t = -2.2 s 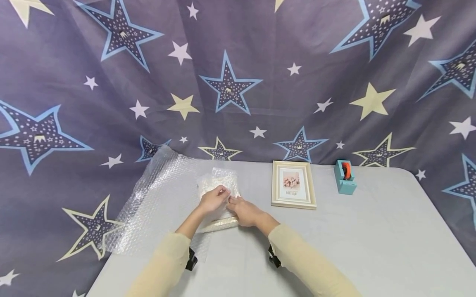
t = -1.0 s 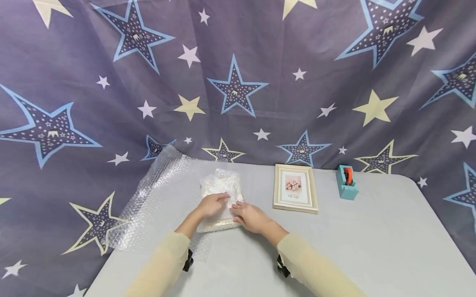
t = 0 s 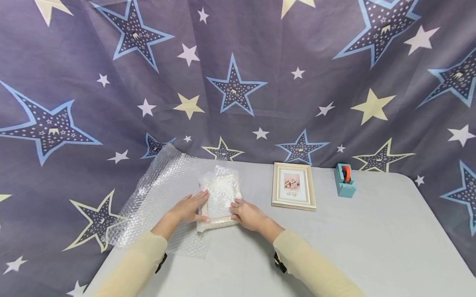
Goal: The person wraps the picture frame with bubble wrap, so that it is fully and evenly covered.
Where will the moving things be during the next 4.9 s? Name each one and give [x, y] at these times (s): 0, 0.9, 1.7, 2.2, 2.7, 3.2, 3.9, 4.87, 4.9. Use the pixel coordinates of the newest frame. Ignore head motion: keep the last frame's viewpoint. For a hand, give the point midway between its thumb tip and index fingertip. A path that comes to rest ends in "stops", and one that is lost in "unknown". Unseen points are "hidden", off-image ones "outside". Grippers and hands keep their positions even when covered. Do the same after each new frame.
left hand: [204, 206] [208, 190] [218, 182] [218, 183] [218, 201] stops

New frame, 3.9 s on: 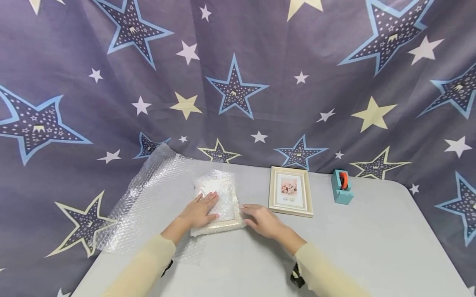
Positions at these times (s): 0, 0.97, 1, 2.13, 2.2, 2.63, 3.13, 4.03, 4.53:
right hand: [239, 213] [344, 189] [345, 189] [342, 193] [342, 193] [342, 194] [341, 194] [341, 188] [340, 187]

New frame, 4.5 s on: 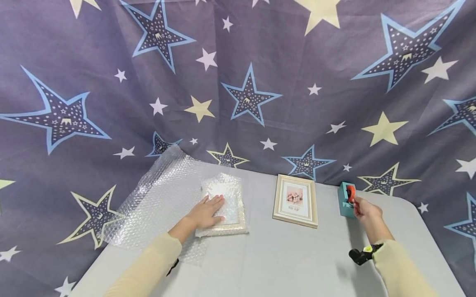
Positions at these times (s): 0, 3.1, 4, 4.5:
right hand: [348, 198] [345, 211] [347, 211] [349, 212]

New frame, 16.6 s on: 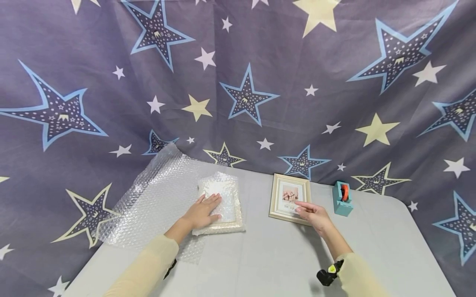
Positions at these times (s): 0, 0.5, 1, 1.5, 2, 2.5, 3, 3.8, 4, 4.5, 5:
strip of clear tape: [293, 201] [277, 203] [262, 200] [245, 193] [234, 192] [228, 193] [228, 196] [229, 197] stops
right hand: [291, 205] [274, 205] [257, 200] [241, 193] [231, 192] [226, 193] [225, 197] [227, 198] [227, 198] [230, 194] [231, 198]

